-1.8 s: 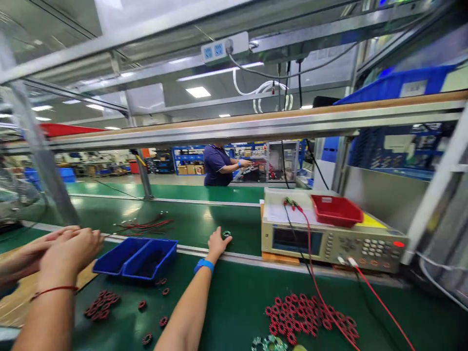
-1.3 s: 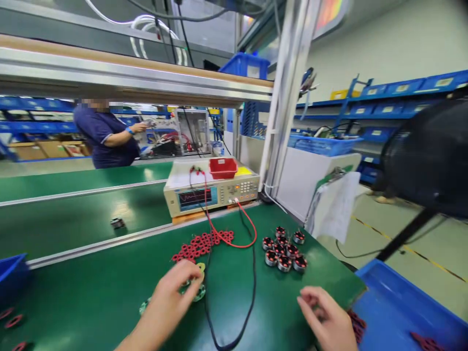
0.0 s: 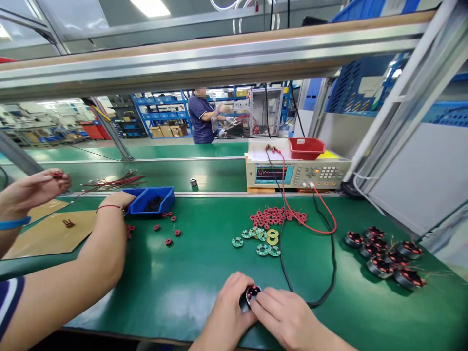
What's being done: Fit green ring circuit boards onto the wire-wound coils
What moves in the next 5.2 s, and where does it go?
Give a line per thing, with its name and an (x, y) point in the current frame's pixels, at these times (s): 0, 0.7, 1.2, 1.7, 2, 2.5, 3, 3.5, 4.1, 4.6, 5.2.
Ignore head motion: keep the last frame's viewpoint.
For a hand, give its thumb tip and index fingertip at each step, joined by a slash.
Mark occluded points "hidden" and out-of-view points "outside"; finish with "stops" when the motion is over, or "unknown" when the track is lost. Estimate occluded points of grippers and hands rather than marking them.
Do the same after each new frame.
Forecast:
green ring circuit board: (238, 241) (238, 241) (233, 242) (235, 244) (241, 255) (259, 271) (252, 290) (253, 290) (254, 291) (253, 291) (260, 287)
left hand: (252, 304)/(258, 295) (226, 242)/(226, 246) (222, 258)/(219, 257) (233, 248)/(234, 263) (236, 249)/(233, 264) (261, 313)/(250, 289) (259, 298)/(250, 292) (260, 296)/(251, 292) (260, 296)/(250, 293) (259, 297)/(251, 293) (265, 300)/(262, 282)
right hand: (265, 318)/(252, 307) (259, 256)/(250, 258) (239, 246)/(229, 247) (232, 243)/(231, 246) (241, 267)/(235, 249) (259, 281)/(257, 271) (257, 299)/(247, 287) (256, 299)/(250, 286) (256, 300)/(253, 292) (257, 301)/(248, 293) (263, 296)/(252, 289)

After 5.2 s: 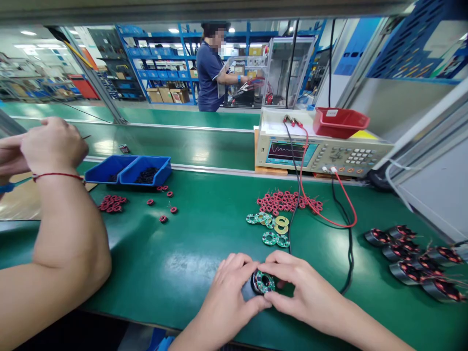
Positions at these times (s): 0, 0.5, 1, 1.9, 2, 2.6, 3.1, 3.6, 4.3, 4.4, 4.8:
wire-wound coil: (260, 283) (259, 287) (261, 284) (249, 295) (249, 295) (242, 293) (253, 294) (270, 291) (238, 160) (228, 147) (211, 149)
green ring circuit board: (265, 282) (263, 285) (264, 283) (247, 296) (248, 296) (241, 290) (252, 293) (271, 288) (240, 156) (230, 145) (212, 147)
left hand: (270, 297)/(267, 276) (270, 292)/(269, 282) (272, 294)/(270, 285) (272, 297)/(272, 274) (271, 295)/(273, 277) (270, 294)/(276, 281) (261, 298)/(270, 277) (263, 315)/(272, 291) (242, 172)/(236, 173) (235, 152)/(228, 154) (238, 148)/(224, 139)
right hand: (269, 294)/(257, 284) (268, 295)/(254, 286) (269, 295)/(257, 290) (269, 274)/(268, 285) (270, 273)/(269, 283) (270, 274)/(271, 287) (276, 278)/(268, 269) (273, 290)/(259, 273) (401, 305)/(399, 297) (435, 311)/(434, 310) (436, 287)/(438, 273)

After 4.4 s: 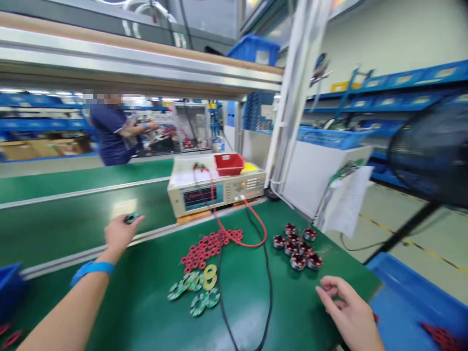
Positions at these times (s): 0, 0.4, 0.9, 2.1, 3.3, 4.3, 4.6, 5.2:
wire-wound coil: (130, 219) (80, 246) hidden hidden hidden hidden hidden hidden
green ring circuit board: (132, 216) (82, 242) hidden hidden hidden hidden hidden hidden
wire-wound coil: (314, 261) (317, 263) outside outside outside outside outside outside
green ring circuit board: (189, 281) (189, 281) (189, 281) (189, 281) outside outside outside outside
left hand: (147, 216)/(140, 221) (152, 210)/(132, 204) outside outside outside outside outside outside
right hand: (319, 290)/(321, 288) (316, 268)/(316, 253) outside outside outside outside outside outside

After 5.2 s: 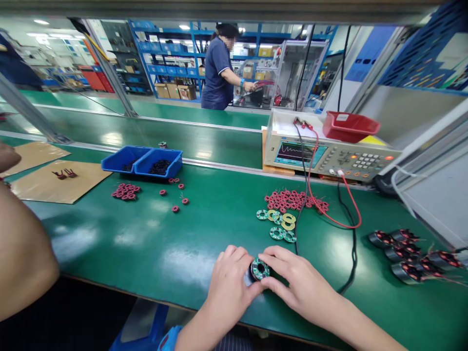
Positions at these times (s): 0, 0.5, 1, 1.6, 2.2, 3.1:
left hand: (266, 276)/(257, 272) (266, 279)/(258, 272) (267, 278)/(257, 272) (269, 280)/(270, 267) (266, 281)/(271, 270) (258, 296)/(267, 275)
right hand: (265, 280)/(254, 263) (267, 279)/(255, 272) (266, 280)/(254, 263) (267, 259)/(266, 270) (266, 261)/(267, 274) (268, 278)/(257, 260)

